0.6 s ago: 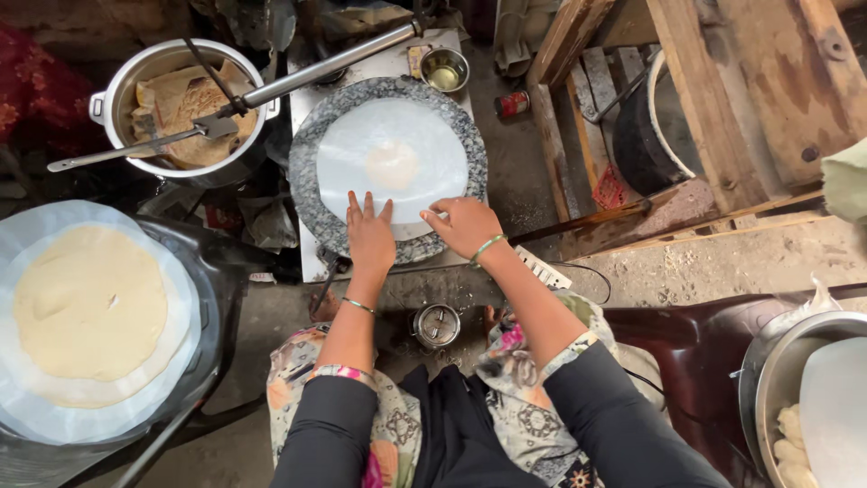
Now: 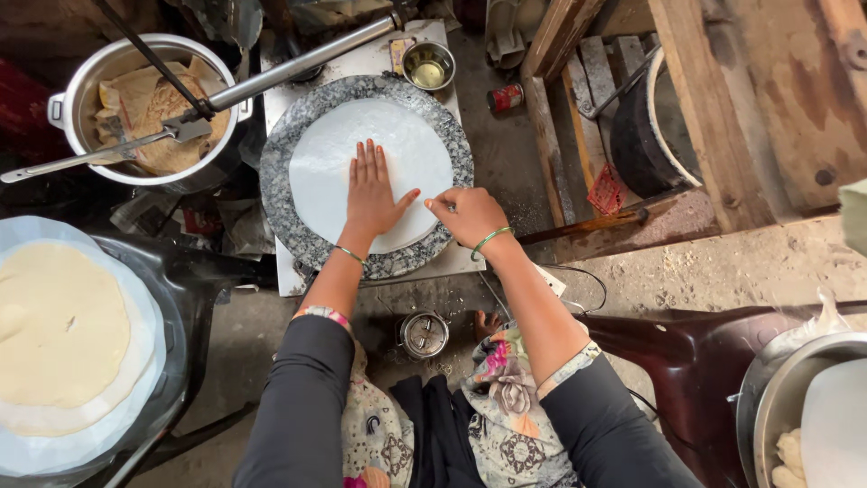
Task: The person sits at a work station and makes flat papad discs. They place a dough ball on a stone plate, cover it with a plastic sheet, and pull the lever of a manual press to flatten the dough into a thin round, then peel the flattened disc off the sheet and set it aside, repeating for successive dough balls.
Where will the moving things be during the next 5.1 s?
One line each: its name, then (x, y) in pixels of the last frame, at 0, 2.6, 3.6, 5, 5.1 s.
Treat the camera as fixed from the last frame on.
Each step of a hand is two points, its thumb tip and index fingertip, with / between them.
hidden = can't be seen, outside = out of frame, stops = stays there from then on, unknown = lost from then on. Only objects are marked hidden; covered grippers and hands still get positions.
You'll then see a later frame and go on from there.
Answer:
steel roller press arm: (298, 62) hidden (361, 168) (348, 176) (353, 172)
dark reddish control lever: (583, 228) (583, 228) (569, 233) (595, 289) (592, 291)
right hand: (428, 205)/(438, 206) (493, 204)/(496, 200) (580, 229)/(581, 215) (613, 286)/(613, 274) (608, 295)/(616, 292)

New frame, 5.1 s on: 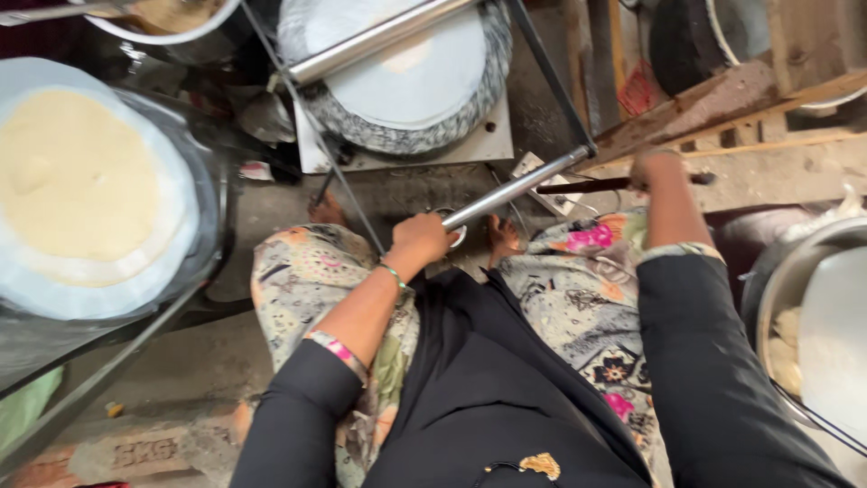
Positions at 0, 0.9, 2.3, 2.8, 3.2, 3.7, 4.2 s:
steel roller press arm: (385, 34) (387, 32) (369, 46) (389, 32) (390, 33) (392, 31) (392, 8)
dark reddish control lever: (616, 184) (620, 184) (614, 182) (604, 146) (600, 125) (600, 113) (596, 112)
right hand: (630, 191)/(637, 190) (628, 191)/(632, 197) (634, 183)/(636, 172) (621, 140)/(624, 132) (626, 113)/(623, 117) (627, 98)/(624, 103) (611, 87)/(616, 89)

